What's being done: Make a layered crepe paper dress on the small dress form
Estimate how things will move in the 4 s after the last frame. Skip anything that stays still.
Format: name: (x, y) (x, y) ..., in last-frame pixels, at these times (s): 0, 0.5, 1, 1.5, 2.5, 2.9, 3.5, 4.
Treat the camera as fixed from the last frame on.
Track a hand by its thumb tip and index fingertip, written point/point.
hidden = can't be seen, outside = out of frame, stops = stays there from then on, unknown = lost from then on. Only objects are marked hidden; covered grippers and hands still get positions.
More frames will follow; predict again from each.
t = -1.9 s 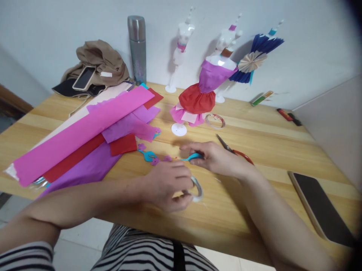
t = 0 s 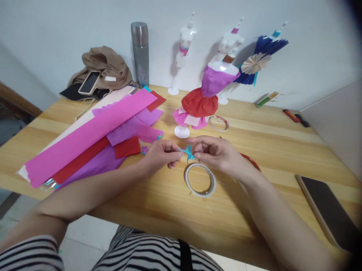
blue paper leaf cutout: (189, 153) (187, 155) (176, 133) (180, 131) (171, 144) (168, 143) (163, 142) (163, 142)
small purple paper flower: (170, 161) (170, 161) (170, 161) (172, 158) (185, 145) (185, 146) (184, 146) (181, 143)
left hand: (187, 156)/(181, 158) (189, 151)/(186, 160) (179, 138)/(173, 140) (181, 135)/(176, 138) (167, 144)/(168, 148) unknown
right hand: (191, 157)/(185, 144) (188, 159)/(179, 150) (178, 155)/(173, 155) (174, 157)/(173, 159) (183, 145)/(187, 143) (182, 144)/(186, 144) (181, 144)/(185, 143) (188, 131)/(183, 142)

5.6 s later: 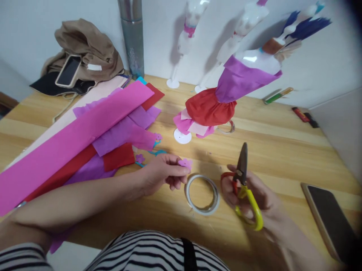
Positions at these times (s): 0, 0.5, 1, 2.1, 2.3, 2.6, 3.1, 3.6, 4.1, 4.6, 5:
small purple paper flower: (185, 164) (191, 181) (189, 172) (190, 166) (191, 166) (190, 166) (190, 167) (188, 168) (187, 166) (186, 166) (190, 162)
left hand: (195, 170)/(185, 176) (198, 190)/(188, 191) (198, 177)/(184, 185) (196, 171)/(190, 181) (197, 172)/(190, 182) (199, 172)/(190, 185) (197, 174)/(184, 181) (194, 176)/(180, 180) (192, 175)/(184, 177) (192, 175)/(182, 177) (196, 168)/(189, 172)

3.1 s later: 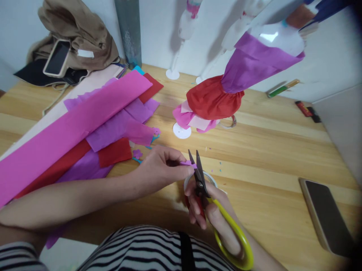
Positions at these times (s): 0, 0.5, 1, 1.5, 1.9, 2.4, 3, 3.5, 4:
small purple paper flower: (189, 164) (188, 165) (186, 163) (185, 162) (190, 158) (188, 158) (185, 157) stops
scissors with red and yellow handles: (200, 187) (200, 188) (199, 190) (200, 190) (204, 182) (197, 181) (194, 180) (194, 179) hidden
left hand: (197, 171)/(182, 179) (193, 173)/(179, 177) (191, 172)/(183, 175) (192, 172)/(181, 174) (196, 165)/(188, 169) (197, 162)/(187, 173) (193, 160)/(186, 175) stops
right hand: (209, 204)/(186, 197) (209, 206)/(186, 201) (209, 208)/(187, 203) (206, 207)/(189, 205) (218, 203)/(187, 192) (201, 198)/(182, 186) (194, 194)/(181, 187) (194, 193)/(181, 190) unknown

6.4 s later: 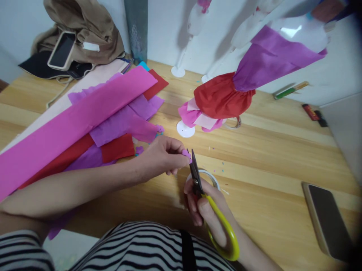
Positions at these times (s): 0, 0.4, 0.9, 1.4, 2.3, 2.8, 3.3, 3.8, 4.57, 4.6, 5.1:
small purple paper flower: (187, 155) (187, 155) (186, 155) (189, 153) (191, 159) (194, 172) (197, 185) (197, 164) stops
scissors with red and yellow handles: (197, 184) (196, 183) (196, 183) (202, 183) (203, 181) (227, 173) (233, 175) (207, 186) (203, 186) stops
left hand: (191, 161)/(181, 164) (190, 161)/(182, 164) (188, 162)/(181, 164) (194, 160)/(184, 165) (197, 165)/(185, 168) (197, 179)/(190, 180) (202, 193)/(191, 194) (204, 169)/(190, 176) (200, 170)/(187, 177) stops
right hand: (200, 198)/(187, 199) (199, 196)/(189, 200) (195, 196)/(187, 198) (209, 199)/(189, 194) (208, 195)/(189, 192) (202, 186)/(206, 178) (208, 190)/(211, 177) (218, 206)/(193, 197) (210, 205)/(191, 200) stops

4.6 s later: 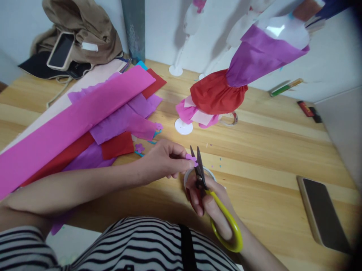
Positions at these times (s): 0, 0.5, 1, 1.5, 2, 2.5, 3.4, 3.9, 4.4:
small purple paper flower: (192, 160) (192, 159) (191, 159) (190, 155) (188, 153) (186, 155) (186, 155) stops
left hand: (197, 164)/(185, 171) (196, 165)/(184, 171) (198, 164)/(185, 171) (197, 160)/(182, 168) (193, 159)/(182, 165) (191, 160)/(181, 164) (191, 161)/(181, 165) (191, 162)/(180, 166) (187, 163)/(177, 167)
right hand: (206, 195)/(189, 193) (205, 194)/(190, 194) (208, 190)/(191, 190) (208, 195)/(190, 192) (203, 199)/(190, 196) (203, 197)/(189, 196) (203, 196)/(194, 200) (203, 199)/(189, 198) unknown

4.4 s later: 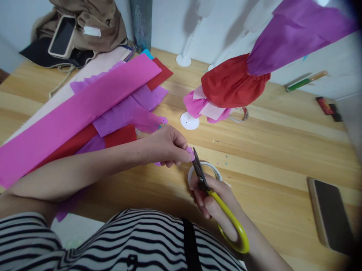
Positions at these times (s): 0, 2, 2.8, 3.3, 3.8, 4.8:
small purple paper flower: (191, 153) (190, 154) (190, 154) (192, 153) (194, 143) (199, 149)
scissors with red and yellow handles: hidden hidden hidden (204, 181) (221, 175) (211, 173)
left hand: (193, 159)/(182, 162) (192, 160)/(181, 164) (193, 160)/(182, 164) (197, 160)/(184, 163) (201, 148)/(190, 155) (208, 153)/(197, 163)

